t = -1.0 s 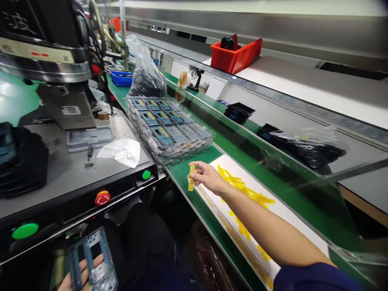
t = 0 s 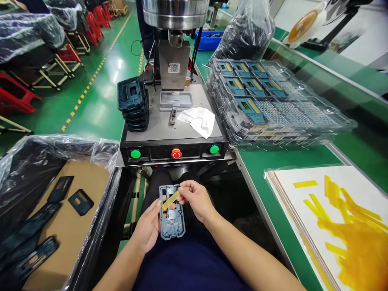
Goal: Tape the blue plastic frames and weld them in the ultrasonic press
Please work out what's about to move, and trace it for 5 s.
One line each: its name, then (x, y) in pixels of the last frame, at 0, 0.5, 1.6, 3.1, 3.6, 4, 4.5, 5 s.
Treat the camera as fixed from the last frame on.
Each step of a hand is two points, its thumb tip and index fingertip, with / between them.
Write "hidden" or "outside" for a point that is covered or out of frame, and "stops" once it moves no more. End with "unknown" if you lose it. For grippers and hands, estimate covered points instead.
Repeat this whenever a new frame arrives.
blue plastic frame: (172, 212) (168, 201) (164, 198) (167, 90) (169, 89) (179, 84) stops
yellow tape strip: (170, 200) (172, 195) (162, 202) (170, 101) (171, 100) stops
left hand: (162, 201)/(167, 195) (163, 211)/(162, 194) (163, 205)/(162, 186) unknown
right hand: (178, 187)/(180, 186) (182, 200)/(181, 194) (169, 220)/(169, 198) (176, 101)/(176, 96) (175, 100)/(176, 102) (175, 108)/(177, 103) (197, 163)/(211, 151) (198, 164)/(208, 152)

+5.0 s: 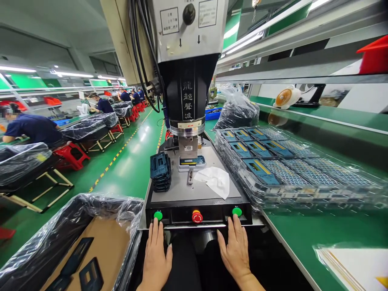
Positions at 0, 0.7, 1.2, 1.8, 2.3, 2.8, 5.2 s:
blue plastic frame: (193, 161) (193, 161) (193, 161) (193, 161) (184, 160) (181, 160) outside
yellow tape strip: (190, 163) (190, 163) (190, 163) (190, 163) (186, 163) hidden outside
left hand: (165, 243)/(161, 223) (133, 252)/(133, 245) (133, 252)/(133, 246) (133, 253)/(133, 245) (133, 254)/(133, 246) (133, 253)/(133, 248) (183, 282)/(183, 273)
right hand: (220, 232)/(229, 217) (205, 287)/(201, 288) (205, 280)/(199, 282) (195, 174)/(195, 172) (190, 164)/(191, 164) (190, 161)/(192, 163) (199, 280)/(197, 290)

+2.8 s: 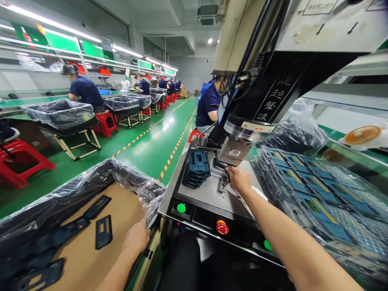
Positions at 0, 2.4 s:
blue plastic frame: (222, 165) outside
left hand: (146, 230)/(147, 225) (195, 284)/(192, 274)
right hand: (226, 169)/(227, 172) outside

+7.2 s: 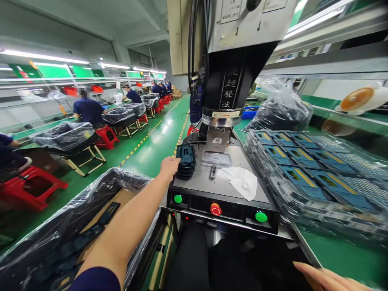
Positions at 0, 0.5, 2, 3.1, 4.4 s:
blue plastic frame: (185, 154) (172, 171) (199, 256) (202, 259) (206, 262)
yellow tape strip: hidden (268, 262) (212, 266) (202, 269) (199, 272)
left hand: (179, 157)/(178, 162) (172, 179)/(172, 179) (183, 247)/(192, 252) (190, 255)/(195, 255) (200, 272)/(198, 259)

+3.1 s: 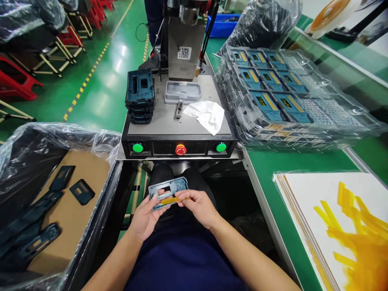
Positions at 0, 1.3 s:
left hand: (157, 193)/(163, 191) (167, 203)/(166, 193)
right hand: (180, 199)/(178, 200) (172, 200)/(169, 198)

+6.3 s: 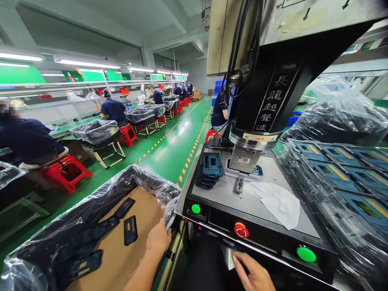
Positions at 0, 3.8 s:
blue plastic frame: (255, 171) outside
left hand: (168, 229)/(165, 226) outside/(209, 276)

